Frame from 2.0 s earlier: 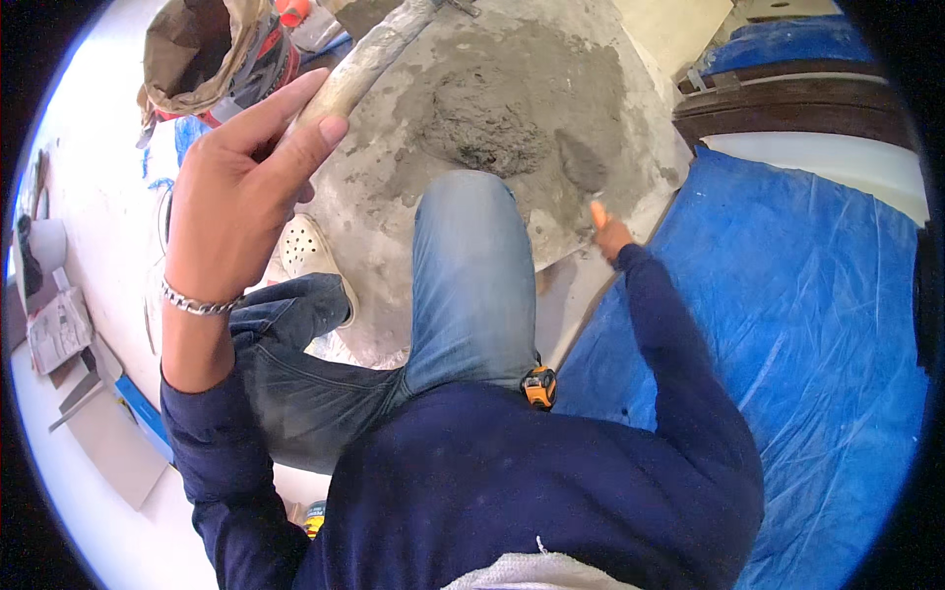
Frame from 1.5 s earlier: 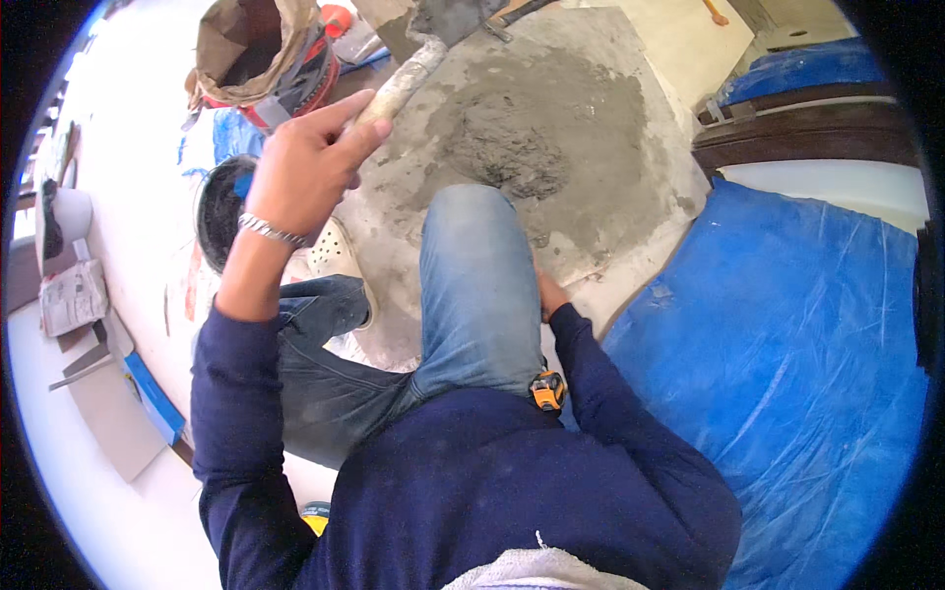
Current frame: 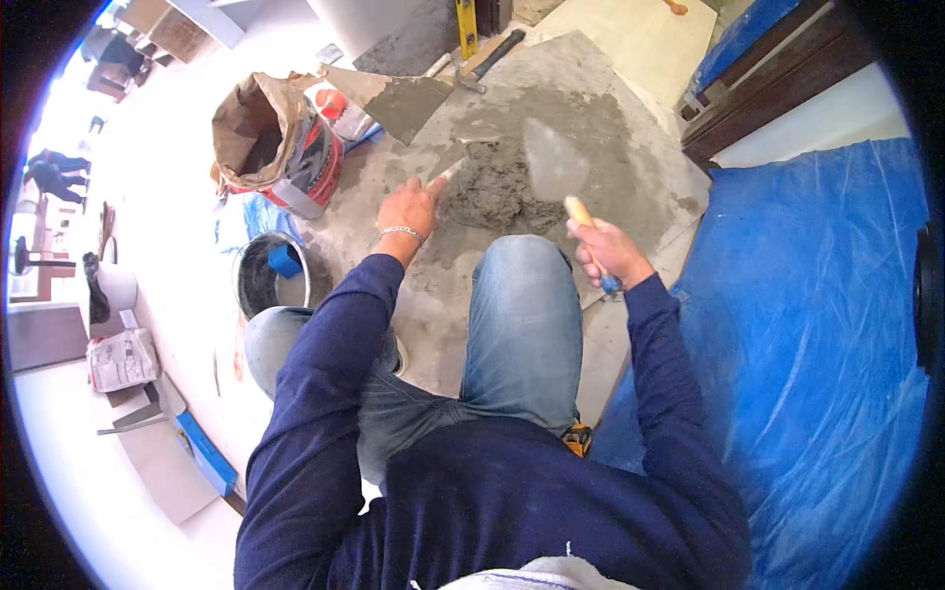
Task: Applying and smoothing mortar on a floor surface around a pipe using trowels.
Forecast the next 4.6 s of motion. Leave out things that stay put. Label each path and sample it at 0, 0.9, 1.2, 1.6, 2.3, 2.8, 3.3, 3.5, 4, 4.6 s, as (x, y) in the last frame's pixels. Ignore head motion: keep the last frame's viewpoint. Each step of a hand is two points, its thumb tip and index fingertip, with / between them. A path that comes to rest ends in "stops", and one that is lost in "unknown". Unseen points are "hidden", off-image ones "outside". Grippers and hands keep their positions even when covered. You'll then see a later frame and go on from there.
wooden-handled square trowel: (453, 168) (363, 106) (358, 99) (368, 99) (470, 171) (475, 169) (447, 175) (471, 188) (500, 179) (432, 181)
orange-handled pointed trowel: (569, 198) (537, 189) (582, 244) (548, 210) (548, 197) (553, 181) (541, 189) (562, 193) (548, 188) (553, 187)
left hand: (433, 200)/(443, 182) (370, 145)/(352, 128) (353, 145)/(336, 132) (358, 147)/(342, 135) (447, 203)/(442, 187) (452, 206)/(448, 188) (427, 203)/(436, 183) (437, 212)/(445, 195) (476, 211)/(474, 192) (430, 206)/(430, 192)
right hand: (570, 224)/(569, 235) (544, 222)/(553, 216) (590, 281)/(598, 270) (534, 241)/(539, 245) (548, 226)/(552, 234) (550, 206)/(549, 210) (561, 205)/(563, 231) (561, 211)/(576, 233) (555, 217)/(569, 222) (563, 218)/(571, 219)

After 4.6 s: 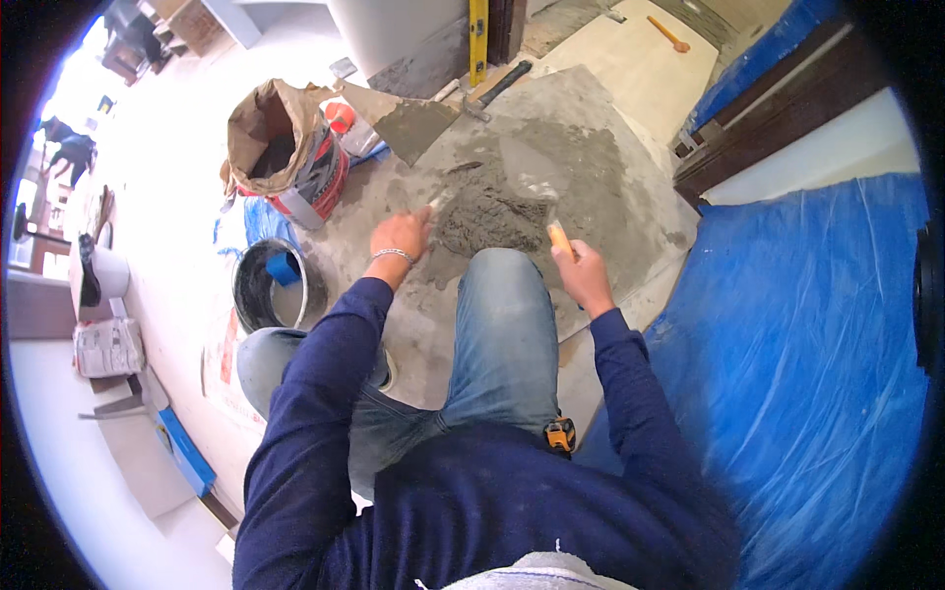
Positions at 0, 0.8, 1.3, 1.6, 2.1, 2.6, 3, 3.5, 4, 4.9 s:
wooden-handled square trowel: (437, 204) (408, 156) (299, 195) (263, 222) (271, 222) (268, 209) (273, 212) (321, 184) (479, 226) (455, 193)
orange-handled pointed trowel: (551, 218) (576, 250) (597, 233) (599, 228) (523, 174) (566, 258) (448, 260) (473, 211) (535, 203) (540, 232)
left hand: (433, 228)/(434, 214) (389, 201)/(379, 179) (284, 255)/(282, 236) (268, 277)/(262, 262) (263, 288)/(256, 275) (264, 274)/(259, 259) (274, 271)/(267, 256) (318, 239)/(312, 226) (451, 245)/(449, 226) (429, 216)/(442, 202)
right hand: (558, 248)/(565, 249) (573, 262)/(574, 280) (579, 256)/(589, 258) (594, 235)/(598, 238) (533, 210)/(535, 199) (566, 278)/(573, 267) (461, 273)/(469, 274) (479, 219)/(476, 232) (535, 233)/(539, 238) (547, 262)/(549, 258)

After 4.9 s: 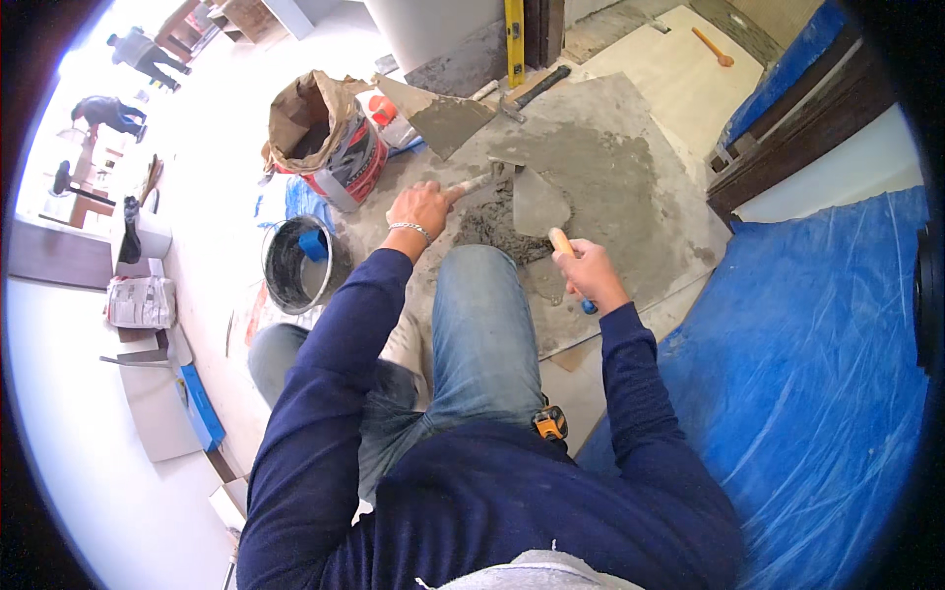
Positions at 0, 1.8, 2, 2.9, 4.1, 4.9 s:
wooden-handled square trowel: (472, 184) (391, 186) (390, 223) (392, 236) stops
orange-handled pointed trowel: (552, 229) (584, 225) (583, 226) (618, 246) (609, 285) (601, 253)
triangular plywood mortar board: (440, 118) (440, 118) (440, 118) (440, 118) (450, 109) (365, 122)
left hand: (447, 205)/(461, 192) (462, 201)/(467, 208) (451, 263)/(448, 251) (472, 239)/(464, 230) (415, 121)/(397, 113) (376, 134)/(368, 144)
right hand: (556, 258)/(561, 255) (585, 242)/(587, 244) (578, 245)/(582, 247) (620, 263)/(614, 270) (615, 295)/(620, 311) (609, 266)/(611, 276)

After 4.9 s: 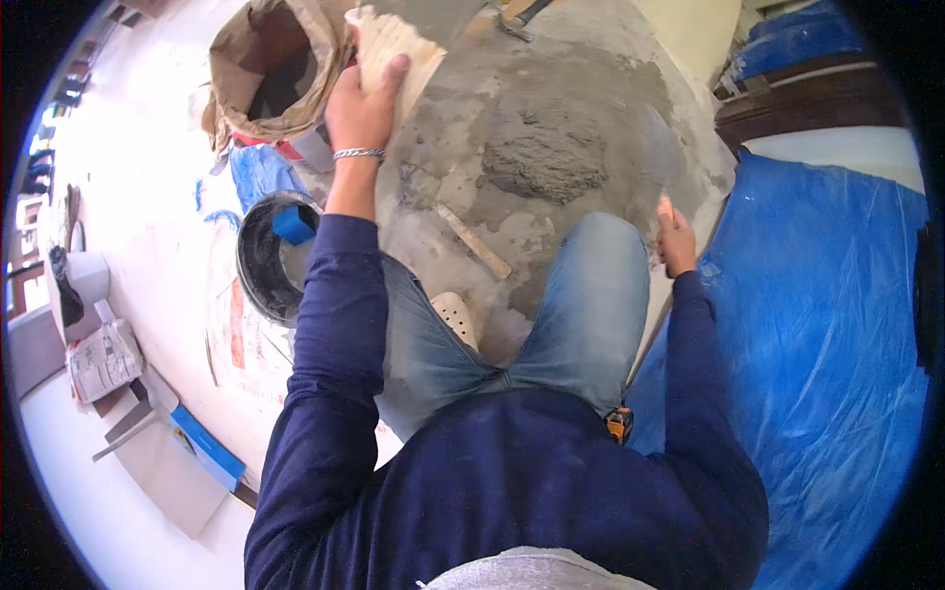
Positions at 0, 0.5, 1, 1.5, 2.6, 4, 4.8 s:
wooden-handled square trowel: (447, 217) (447, 217) (447, 217) (447, 217) (598, 156) (645, 25) (646, 143)
orange-handled pointed trowel: (663, 196) (427, 135) (353, 145) (416, 115) stops
triangular plywood mortar board: (406, 41) (406, 30) outside outside (526, 22) (549, 55) (525, 26)
left hand: (408, 59)/(379, 75) (438, 24)/(411, 48) (459, 48)/(432, 66) (519, 51)/(493, 63) (494, 57)/(472, 67) (521, 88)/(501, 109) (480, 64)/(459, 87)
right hand: (666, 206)/(660, 213) (435, 150)/(439, 167) (380, 172)/(385, 182) (474, 243)/(484, 228) (611, 228)/(616, 226) (615, 136)/(633, 108) (631, 188)/(634, 195)

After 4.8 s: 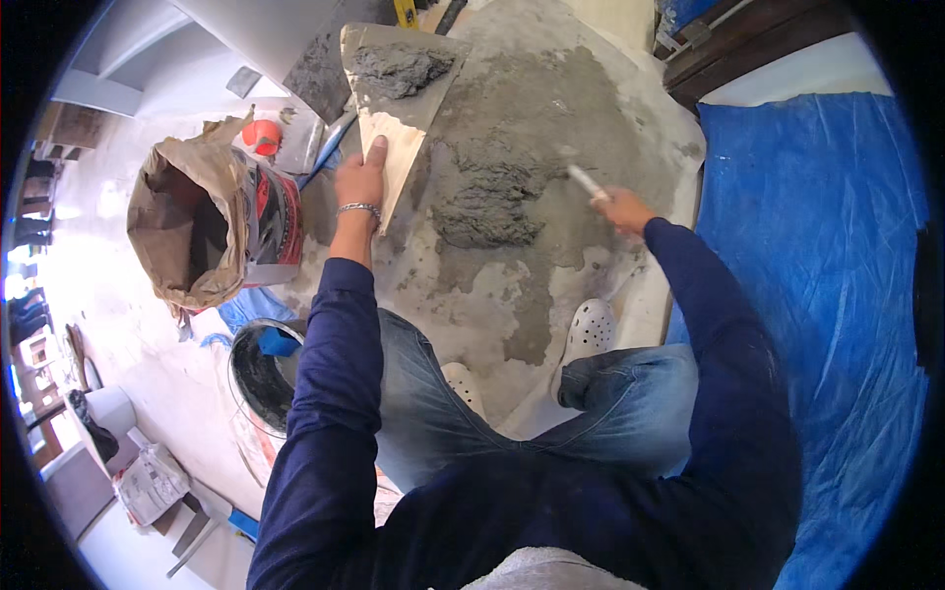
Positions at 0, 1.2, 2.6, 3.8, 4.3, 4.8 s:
wooden-handled square trowel: (580, 177) (552, 90) (538, 220) (733, 167) hidden hidden
triangular plywood mortar board: (399, 100) (484, 107) (399, 106) (538, 159) hidden hidden
left hand: (386, 140)/(378, 168) (459, 142)/(448, 165) (388, 148)/(376, 179) (523, 210)/(507, 248) unknown
right hand: (592, 202)/(598, 206) (576, 154)/(583, 126) (554, 240)/(552, 247) (779, 320)/(791, 221) unknown

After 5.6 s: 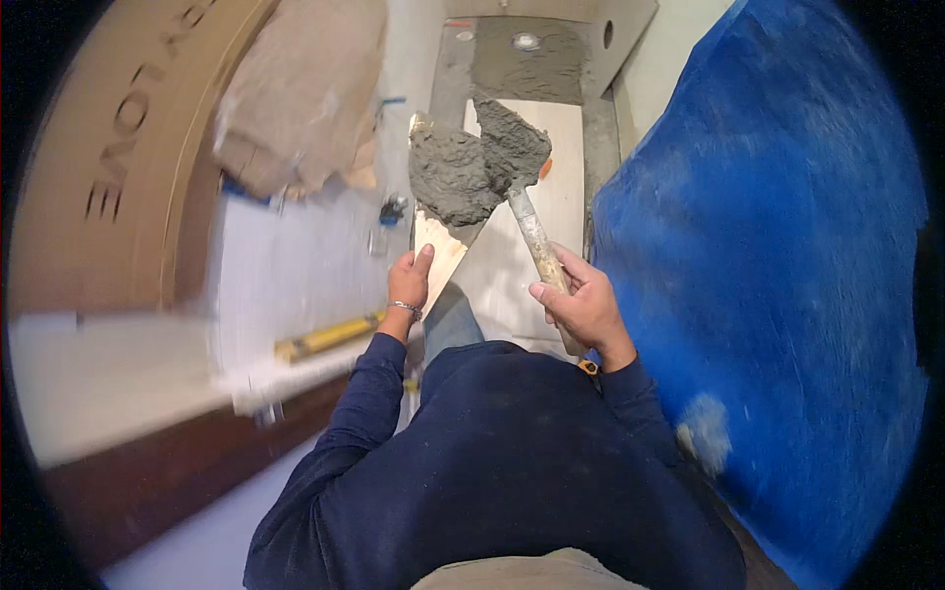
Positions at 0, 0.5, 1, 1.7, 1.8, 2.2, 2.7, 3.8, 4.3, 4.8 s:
wooden-handled square trowel: (526, 214) (505, 58) (531, 23) (518, 107) (524, 97) (524, 85) (538, 106) (533, 106) (530, 172) (470, 181)
triangular plywood mortar board: (447, 209) (470, 80) (483, 71) (485, 100) (493, 89) (496, 84) (489, 97) (499, 105) (449, 146) (424, 193)
left hand: (430, 251)/(425, 274) (449, 92)/(438, 110) (469, 83)/(465, 96) (464, 104)/(453, 109) (473, 93)/(463, 99) (487, 83)/(475, 87) (478, 98)/(465, 103) (484, 107)/(471, 112) (423, 151)/(415, 163) (410, 198)/(401, 215)
right hand: (533, 291)/(537, 248) (508, 84)/(514, 78) (543, 39)/(541, 38) (526, 114)/(533, 114) (531, 105)/(538, 106) (525, 89)/(529, 91) (538, 113)/(542, 120) (532, 109)/(534, 117) (525, 180)/(530, 187) (490, 181)/(491, 181)

